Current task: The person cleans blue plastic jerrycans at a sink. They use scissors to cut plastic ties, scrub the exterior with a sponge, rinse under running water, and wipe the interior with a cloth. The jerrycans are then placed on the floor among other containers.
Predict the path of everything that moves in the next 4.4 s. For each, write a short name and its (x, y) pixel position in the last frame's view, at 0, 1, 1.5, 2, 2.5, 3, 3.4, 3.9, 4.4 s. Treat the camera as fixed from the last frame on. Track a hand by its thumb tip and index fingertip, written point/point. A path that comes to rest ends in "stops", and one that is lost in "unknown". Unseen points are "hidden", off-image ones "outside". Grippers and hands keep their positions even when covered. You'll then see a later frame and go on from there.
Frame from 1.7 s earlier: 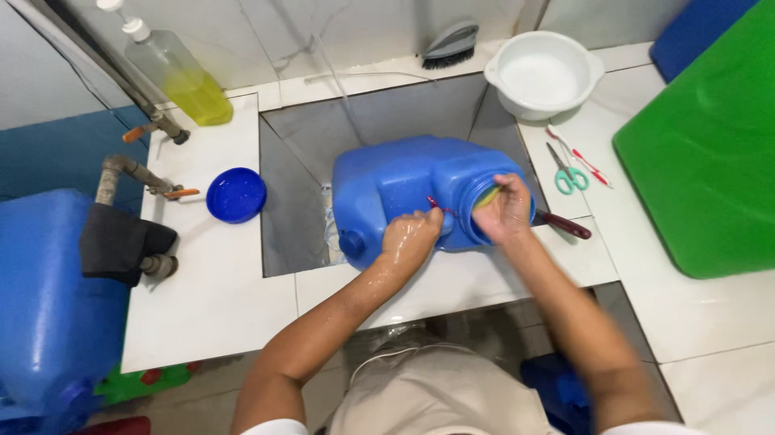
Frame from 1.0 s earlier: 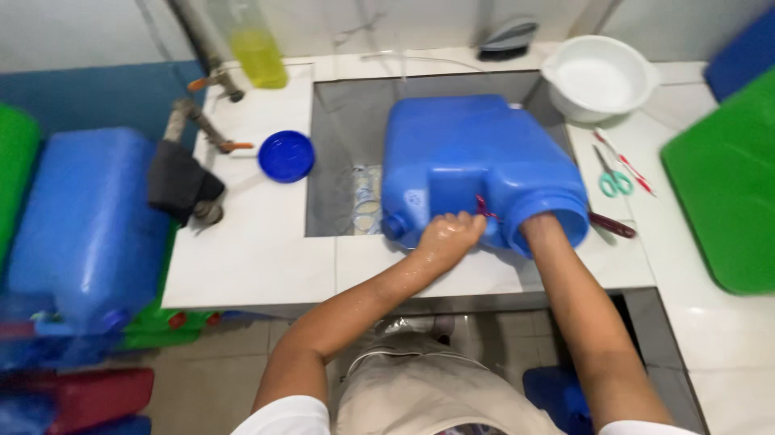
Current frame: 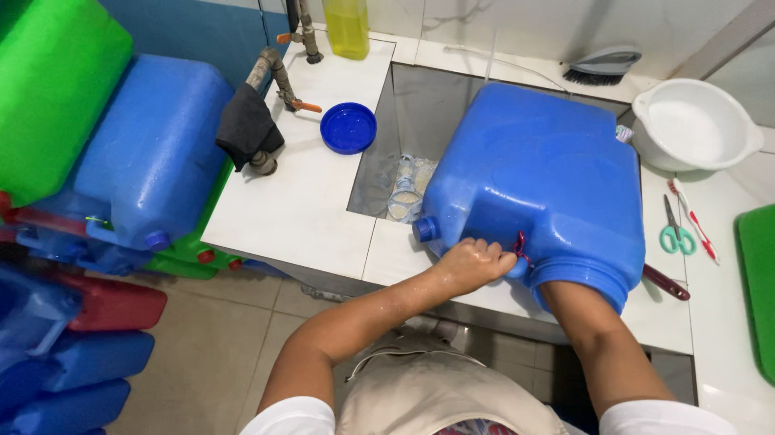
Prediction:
blue jerrycan with red tie: (535, 187) (490, 180) (468, 173) (456, 183) (462, 173) (460, 176) (461, 174) (465, 173) (467, 168)
yellow and green sponge: hidden (617, 99) (682, 138) stops
left hand: (498, 260)/(495, 262) (480, 172)/(472, 163) (458, 158)/(441, 155) (460, 165)/(440, 165) (447, 156)/(428, 159) (454, 155)/(432, 157) (463, 153)/(440, 156) (473, 145)/(451, 151) (456, 151)/(443, 138)
right hand: (528, 201)/(528, 191) (646, 121)/(633, 98) (538, 43)/(528, 50) outside/(452, 18) (470, 58)/(457, 66) (472, 60)/(472, 72) (473, 39)/(464, 48) (475, 46)/(470, 55) (482, 67)/(475, 72)

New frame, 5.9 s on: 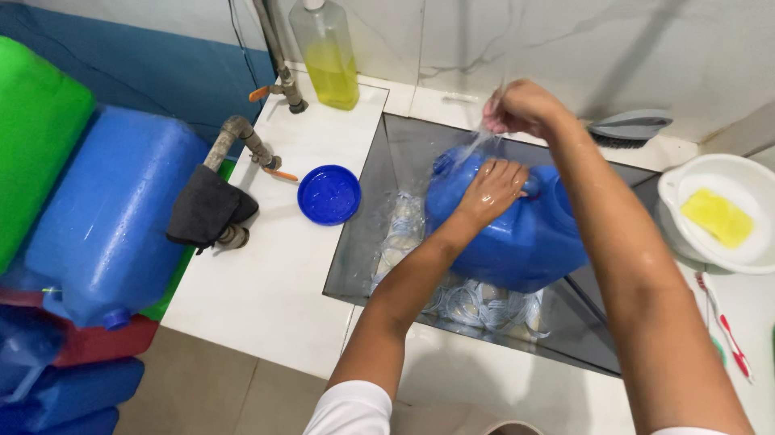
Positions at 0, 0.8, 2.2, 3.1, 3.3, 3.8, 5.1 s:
blue jerrycan with red tie: (509, 224) (469, 223) (543, 151) (604, 174) (608, 177) (605, 154) (455, 222)
orange valve lever on bent pipe: (282, 175) (282, 175) (282, 175) (254, 146) (248, 142) (274, 163) (280, 175)
left hand: (527, 193)/(528, 163) (469, 181)/(446, 193) (384, 34)/(395, 23) (255, 121)/(241, 110) (257, 126)/(235, 111) (315, 162)/(286, 135) (438, 192)/(432, 182)
right hand: (485, 107)/(479, 111) (471, 143)/(473, 143) (554, 189)/(539, 178) (528, 217)/(521, 201) (528, 218)/(522, 200) (523, 211)/(518, 191) (479, 131)/(475, 133)

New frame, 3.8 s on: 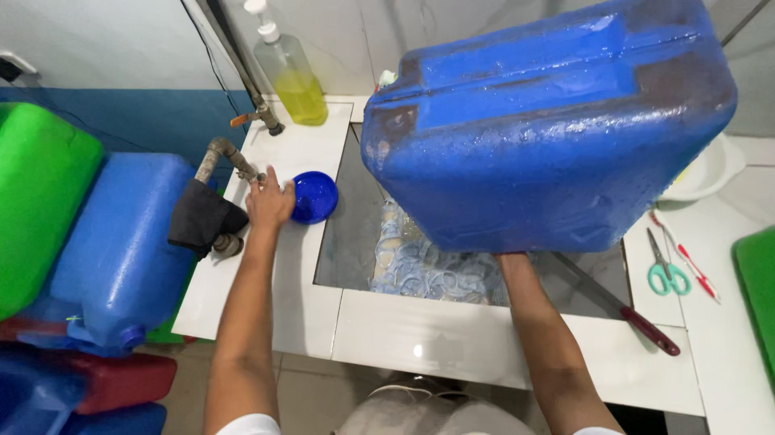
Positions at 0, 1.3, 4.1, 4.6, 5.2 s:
blue jerrycan with red tie: (545, 127) (430, 213) (362, 94) (488, 118) (515, 118)
left hand: (295, 177)/(268, 158) (410, 187)/(405, 181) (230, 193)/(255, 185) (401, 41)/outside (381, 18)/outside
right hand: (485, 190)/(480, 174) (436, 128)/(433, 131) outside (503, 141)/(507, 126) (548, 139)/(554, 124)

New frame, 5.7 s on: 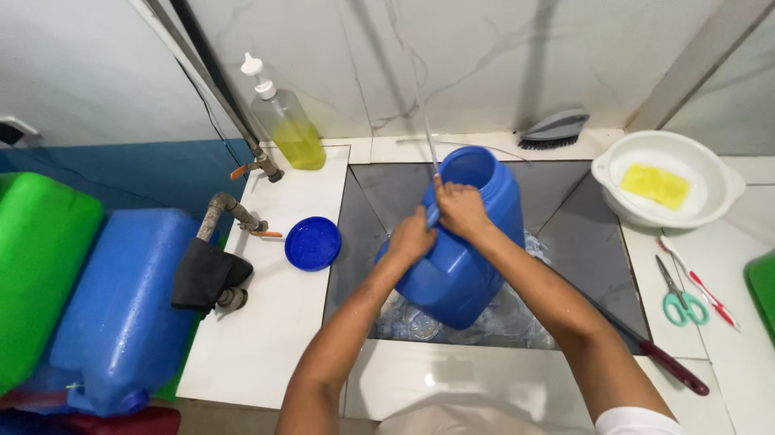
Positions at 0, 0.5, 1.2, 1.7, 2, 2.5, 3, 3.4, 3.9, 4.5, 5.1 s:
blue jerrycan with red tie: (458, 242) (446, 239) (443, 256) (380, 158) (402, 148) (496, 184) (571, 178) (575, 180) (529, 183) (533, 166) (528, 161)
orange valve lever on bent pipe: (268, 234) (268, 234) (268, 234) (268, 234) (264, 231) (258, 226) (242, 222) (235, 214) (244, 221) (269, 237) (269, 237)
left hand: (441, 232)/(427, 213) (427, 210)/(416, 194) (434, 213)/(430, 211) (347, 254)/(371, 255) (215, 235)/(261, 229) (245, 191)/(255, 192) (225, 186)/(231, 192) (242, 196)/(215, 196) (251, 207)/(223, 200) (286, 172)/(290, 165) (411, 181)/(385, 158)
right hand: (437, 209)/(436, 170) (415, 153)/(409, 161) (428, 221)/(414, 190) (373, 41)/(380, 4) (491, 57)/(492, 64) (490, 206)/(479, 207) (496, 219)/(486, 217) (492, 221)/(484, 217) (491, 224)/(484, 217) (481, 208)/(474, 197) (533, 189)/(527, 172)

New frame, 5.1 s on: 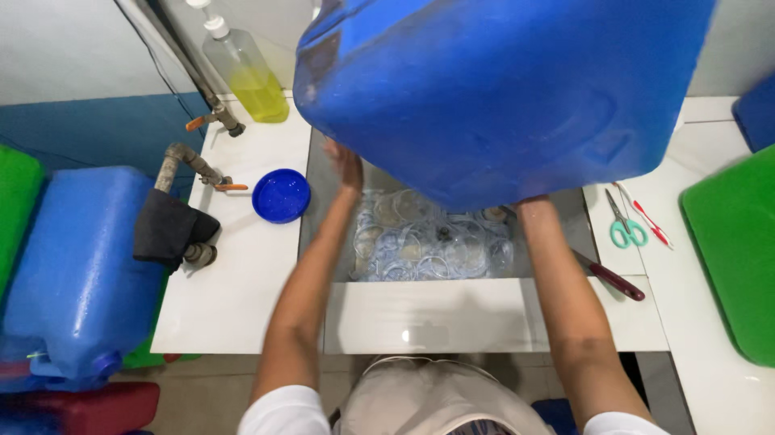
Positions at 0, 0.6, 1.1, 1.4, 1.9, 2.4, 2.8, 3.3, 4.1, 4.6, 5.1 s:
blue jerrycan with red tie: (496, 91) (476, 199) (494, 230) (495, 241) (495, 241) (495, 241) (495, 241) (495, 241) (495, 237) (462, 204) (143, 309)
round blue jerrycan cap: (281, 196) (281, 192) (359, 140) (385, 137) (394, 127) (403, 99) (410, 102) (559, 176) (558, 236) (501, 159) outside
orange valve lever on straight pipe: (196, 123) (196, 123) (196, 123) (196, 123) (196, 123) (196, 123) (200, 125) (209, 140) (209, 140) hidden hidden
left hand: (380, 126)/(352, 103) (310, 196)/(305, 190) (351, 121)/(352, 126) (360, 95)/(377, 103) (416, 107)/(416, 108) (337, 110)/(337, 83) (230, 116)/(196, 97) (330, 151)/(311, 145) (493, 238)/(491, 228) (437, 199)/(423, 190) outside/(61, 426)
right hand: (500, 129)/(494, 112) (508, 177)/(512, 149) (513, 226)/(508, 195) (397, 91)/(393, 97) (393, 85)/(386, 92) (415, 136)/(401, 126) (421, 119)/(420, 101) (589, 163)/(579, 159) (542, 204)/(566, 197) (582, 186)/(559, 199) (375, 154)/(361, 151)

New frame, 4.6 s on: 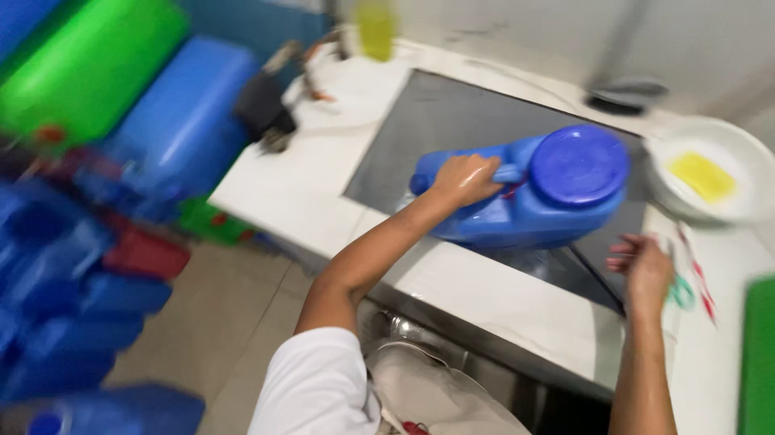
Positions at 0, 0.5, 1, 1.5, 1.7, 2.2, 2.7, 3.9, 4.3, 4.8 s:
blue jerrycan with red tie: (521, 193) (233, 153) outside outside outside outside outside hidden hidden hidden
round blue jerrycan cap: (579, 166) (83, 137) outside outside outside outside outside hidden hidden hidden
blue jerrycan with white-rimmed cap: (121, 413) (121, 413) (121, 413) (121, 413) (121, 413) (121, 413) (121, 413) outside outside (130, 306)
left hand: (499, 185)/(489, 173) (148, 235)/(144, 216) outside outside outside outside outside outside outside (64, 263)/(79, 265)
right hand: (651, 236)/(620, 241) (460, 125)/(448, 118) (148, 238)/(141, 239) (23, 267)/(35, 285) outside outside outside outside (177, 388)/(170, 384) (358, 248)/(349, 241)

